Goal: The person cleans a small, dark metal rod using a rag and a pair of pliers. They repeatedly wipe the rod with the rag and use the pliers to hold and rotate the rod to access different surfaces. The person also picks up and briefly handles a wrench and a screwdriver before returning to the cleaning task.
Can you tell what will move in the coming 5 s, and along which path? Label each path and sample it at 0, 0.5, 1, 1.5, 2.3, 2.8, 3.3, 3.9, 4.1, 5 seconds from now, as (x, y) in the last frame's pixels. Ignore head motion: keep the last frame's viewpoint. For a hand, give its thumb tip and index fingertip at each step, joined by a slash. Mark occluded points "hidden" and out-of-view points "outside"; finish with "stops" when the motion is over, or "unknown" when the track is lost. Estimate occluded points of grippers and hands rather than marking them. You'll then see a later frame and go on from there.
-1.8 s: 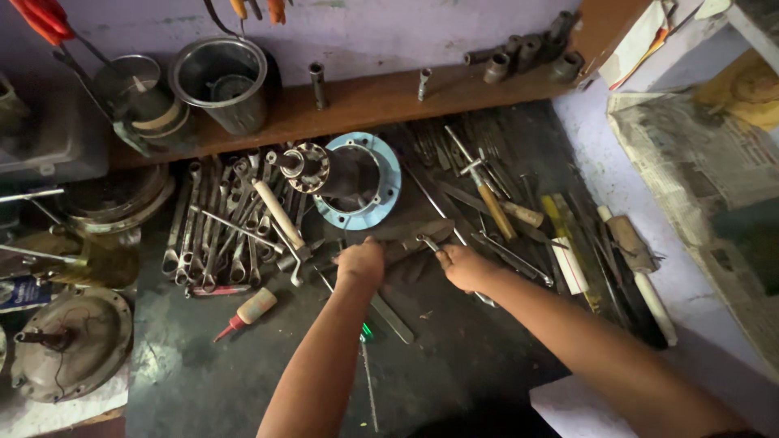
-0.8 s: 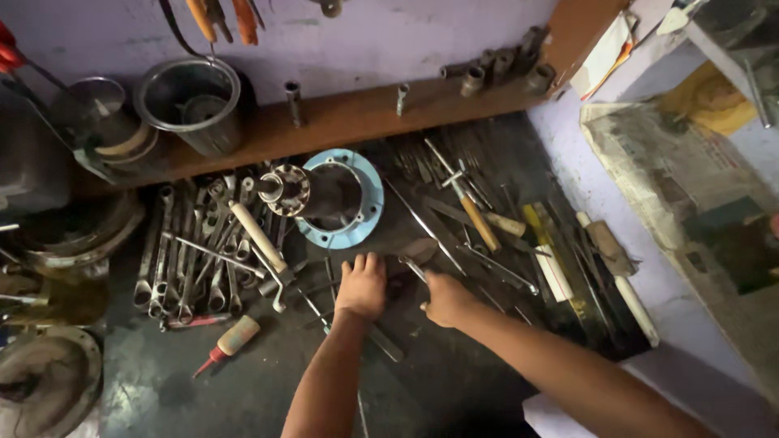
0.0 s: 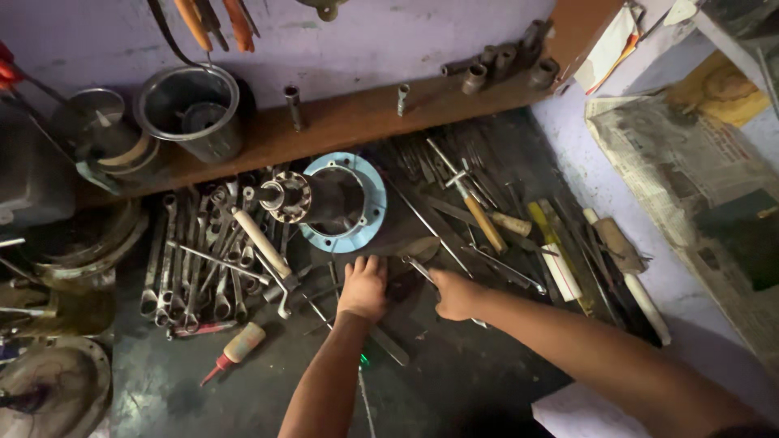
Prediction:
silver offset ring wrench: (444, 291) (448, 281) (446, 285) (447, 280) (449, 271) (437, 264) (443, 280) (437, 272) (439, 272) hidden
long dark rusty metal shears-like tool: (389, 260) (386, 265) (372, 278) (370, 282) (371, 283) (366, 287) (365, 288) (367, 289) (369, 290) (395, 273)
left hand: (384, 290)/(383, 261) (376, 283)/(376, 273) (358, 290)/(338, 248) (341, 286)/(338, 271) (354, 271)/(348, 264) (347, 285)/(343, 282) (341, 280)/(338, 275) (337, 291)/(333, 294) (340, 294)/(333, 294) (388, 295)/(382, 269)
right hand: (440, 302)/(433, 285) (453, 300)/(445, 278) (452, 298)/(446, 279) (450, 296)/(475, 290) (444, 275)/(450, 239) (423, 254)/(448, 237) (460, 219)/(453, 159) (436, 284)/(432, 266) (441, 276)/(433, 266) (413, 269)/(392, 234)

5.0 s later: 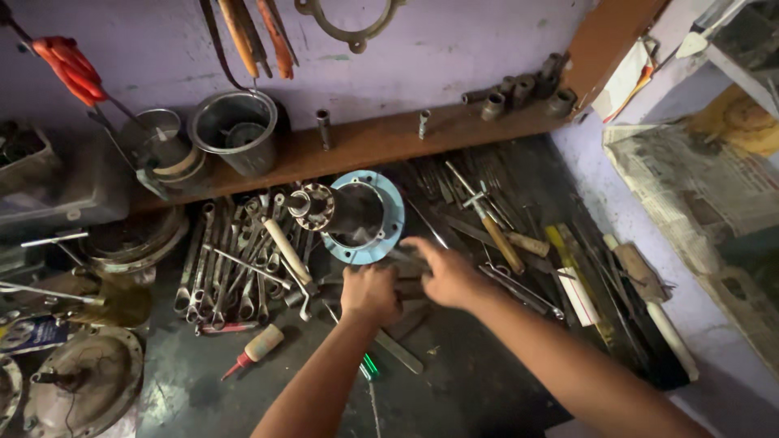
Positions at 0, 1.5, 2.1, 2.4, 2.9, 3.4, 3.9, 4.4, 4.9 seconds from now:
silver offset ring wrench: hidden (463, 265) (461, 312) (433, 319) (449, 265) (481, 267) (504, 288) stops
long dark rusty metal shears-like tool: (404, 281) (396, 286) (397, 284) (395, 282) (395, 285) (385, 289) (380, 294) (381, 290) (384, 286)
left hand: (396, 301)/(392, 277) (390, 315)/(376, 292) (388, 311)/(379, 295) (386, 310)/(378, 296) (382, 307)/(379, 298) (362, 315)/(359, 304) stops
right hand: (421, 277)/(403, 243) (454, 259)/(454, 263) (448, 291)/(447, 301) (431, 292)/(426, 294) (456, 267)/(449, 265) (451, 267)/(464, 252) (408, 283)/(407, 278) (409, 287)/(402, 279) (413, 283)/(413, 262)

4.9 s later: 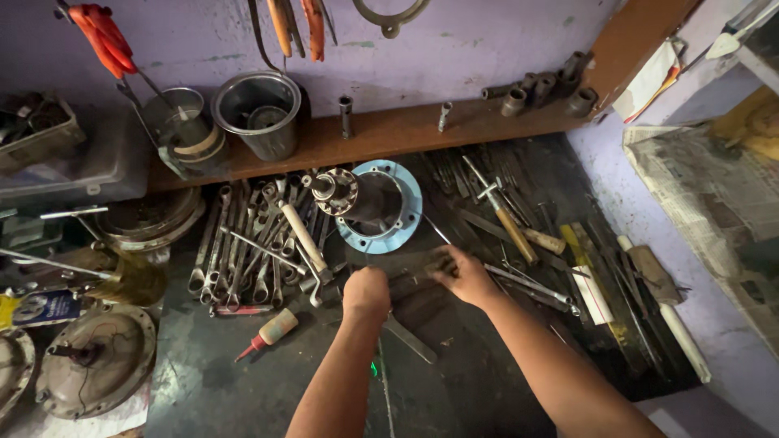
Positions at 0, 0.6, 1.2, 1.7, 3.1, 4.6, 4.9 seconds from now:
right hand: (435, 276)/(434, 255) (431, 279)/(436, 261) (437, 276)/(434, 268) (434, 278)/(430, 268) (421, 271)/(439, 268) (436, 283)/(425, 277) (419, 278)/(439, 278)

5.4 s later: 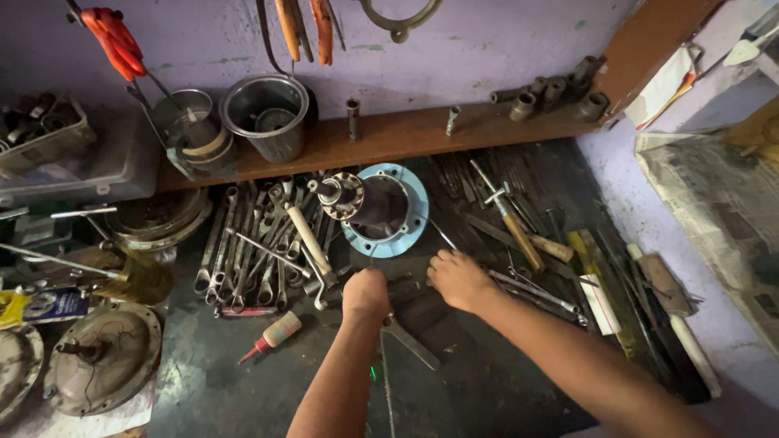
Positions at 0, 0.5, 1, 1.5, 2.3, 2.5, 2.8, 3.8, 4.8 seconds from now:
long dark rusty metal shears-like tool: (404, 285) (403, 286) (404, 288) (406, 284) (406, 287) (406, 286) (406, 288) (423, 265) (426, 257)
left hand: (384, 307)/(381, 299) (382, 304)/(381, 299) (382, 306)/(379, 298) (383, 305)/(379, 295) (385, 307)/(380, 297) (385, 306)/(380, 298) (386, 309)/(380, 298) (386, 287)/(389, 277) (420, 246)/(423, 232)
right hand: (431, 283)/(438, 279) (425, 275)/(439, 282) (433, 289)/(435, 281) (435, 285)/(438, 279) (428, 278)/(440, 282) (431, 280)/(438, 279) (434, 284)/(435, 281) (446, 264)/(449, 273) (446, 239)/(452, 238)

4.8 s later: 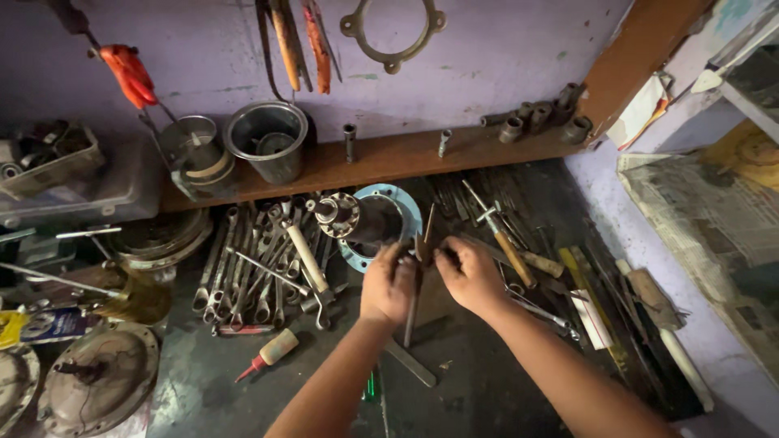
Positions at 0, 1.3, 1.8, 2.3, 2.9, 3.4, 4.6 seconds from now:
long dark rusty metal shears-like tool: (419, 270) (432, 283) (434, 277) (435, 278) (434, 277) (434, 278) (428, 278)
left hand: (413, 259)/(416, 247) (431, 261)/(437, 255) (438, 254)/(439, 250) (437, 253)/(437, 249) (435, 249)/(435, 247) (438, 247)/(437, 262) (432, 250)/(432, 253)
right hand: (437, 253)/(443, 252) (450, 266)/(449, 269) (452, 260)/(447, 262) (456, 263)/(451, 265) (455, 260)/(451, 251) (454, 265)/(454, 264) (445, 261)/(441, 259)

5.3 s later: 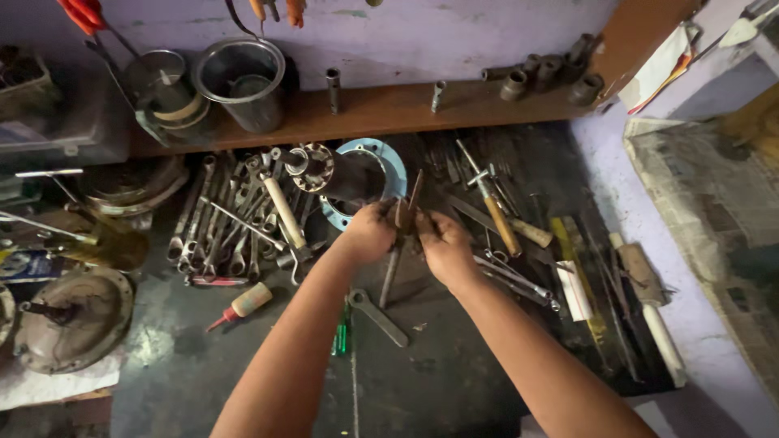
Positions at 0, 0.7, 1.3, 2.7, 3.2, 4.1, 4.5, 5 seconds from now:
left hand: (399, 217)/(403, 210) (405, 219)/(411, 209) (384, 205)/(388, 203) (401, 206)/(400, 192) (394, 210)/(394, 200) (406, 204)/(405, 213) (397, 216)/(396, 220) (398, 214)/(400, 203)
right hand: (419, 217)/(407, 223) (427, 218)/(413, 229) (410, 214)/(400, 210) (416, 226)/(415, 211) (414, 226)/(413, 213) (421, 241)/(414, 211) (416, 228)/(415, 214) (408, 228)/(413, 213)

